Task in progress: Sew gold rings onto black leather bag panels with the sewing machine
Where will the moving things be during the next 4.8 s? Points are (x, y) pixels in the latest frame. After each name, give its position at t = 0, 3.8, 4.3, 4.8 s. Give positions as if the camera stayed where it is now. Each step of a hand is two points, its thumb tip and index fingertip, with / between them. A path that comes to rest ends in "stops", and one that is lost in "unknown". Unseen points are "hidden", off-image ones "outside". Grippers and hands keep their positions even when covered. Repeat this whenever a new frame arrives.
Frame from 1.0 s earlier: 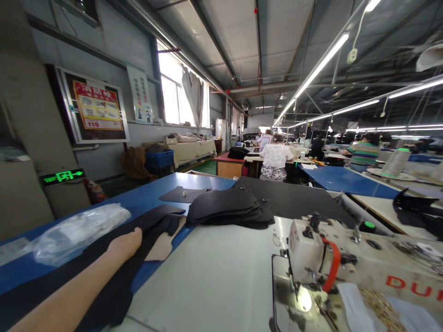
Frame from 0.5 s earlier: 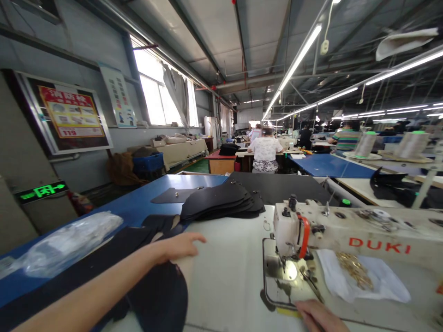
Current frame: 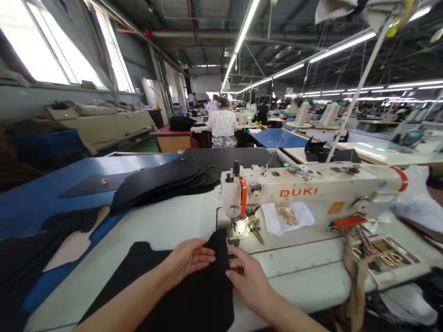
black leather bag panel: (173, 295) (183, 257) stops
right hand: (230, 277)/(223, 250) (279, 202)/(275, 204) (276, 208)/(275, 205) (277, 203)/(277, 202)

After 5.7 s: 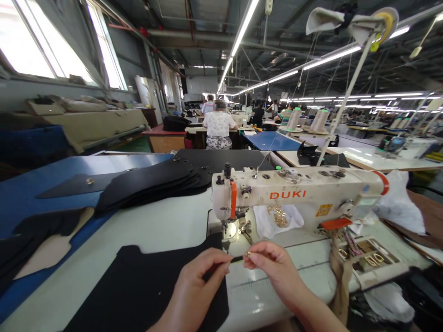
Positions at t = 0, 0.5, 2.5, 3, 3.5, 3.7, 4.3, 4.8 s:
gold ring: (247, 255) (241, 256) (218, 276) (216, 276) (217, 272) (221, 270) stops
small black leather tab: (236, 259) (234, 259) (214, 278) (216, 279) (219, 275) stops
right hand: (251, 255)/(248, 255) (244, 256)/(244, 257) (217, 274)/(222, 276) (220, 280)/(219, 281) (218, 269)/(224, 277) (223, 273)/(224, 284) (222, 275)/(222, 273) (222, 274)/(219, 276)

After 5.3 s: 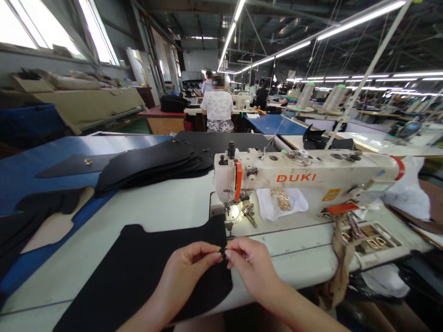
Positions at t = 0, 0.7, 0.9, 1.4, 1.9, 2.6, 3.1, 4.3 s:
black leather bag panel: (149, 275) (153, 276) (152, 275) (153, 275) (154, 272) (155, 273) (157, 273) (159, 268)
gold ring: (223, 251) (225, 246) (220, 232) hidden hidden hidden hidden hidden
small black leather tab: (224, 255) (230, 243) (226, 233) (225, 230) (226, 227) stops
left hand: (221, 256)/(221, 254) (219, 241)/(223, 223) (219, 242)/(220, 223) (221, 231)/(223, 235) (223, 230)/(224, 237) (224, 231)/(225, 237) (223, 234)/(222, 241) (224, 232)/(225, 237)
right hand: (228, 253)/(224, 260) (232, 246)/(233, 250) (228, 235)/(227, 236) (224, 231)/(224, 234) (229, 228)/(227, 233) (231, 235)/(229, 236) (230, 268)/(226, 252) (228, 261)/(222, 253)

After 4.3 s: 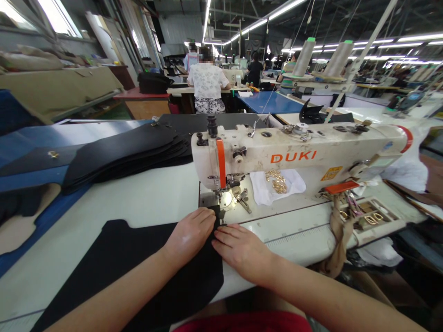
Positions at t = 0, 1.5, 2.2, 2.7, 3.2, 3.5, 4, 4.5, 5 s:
black leather bag panel: (135, 271) (135, 274) (152, 242) stops
left hand: (213, 222)/(215, 227) (212, 223)/(218, 219) (216, 205)/(220, 204) stops
right hand: (218, 253)/(213, 245) (219, 231)/(217, 229) (223, 214)/(220, 213) (222, 212)/(220, 212) (222, 212)/(221, 211) (222, 216)/(219, 213) stops

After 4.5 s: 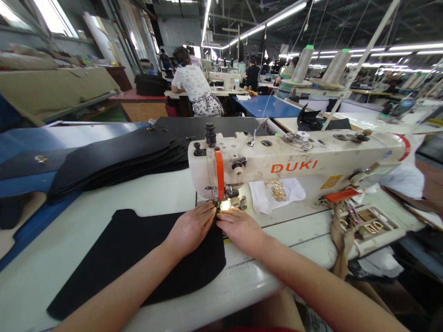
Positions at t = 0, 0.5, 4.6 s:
black leather bag panel: (142, 256) (143, 255) (126, 270)
left hand: (214, 217)/(218, 211) (214, 214)/(217, 210) (128, 219)/(123, 211)
right hand: (219, 228)/(217, 227) (219, 227)/(216, 225) (220, 258)/(206, 261)

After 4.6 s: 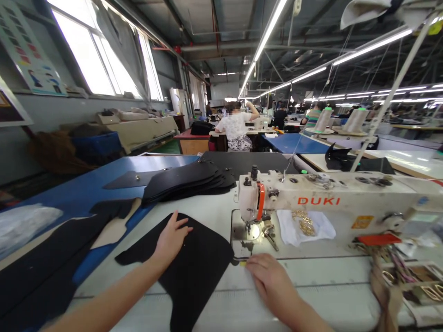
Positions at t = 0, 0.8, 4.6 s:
black leather bag panel: (186, 263) (189, 294) (201, 248)
left hand: (192, 223)/(188, 217) (189, 250)/(180, 236) (226, 263)/(235, 241)
right hand: (254, 273)/(242, 272) (251, 274)/(239, 269) (280, 217)/(274, 215)

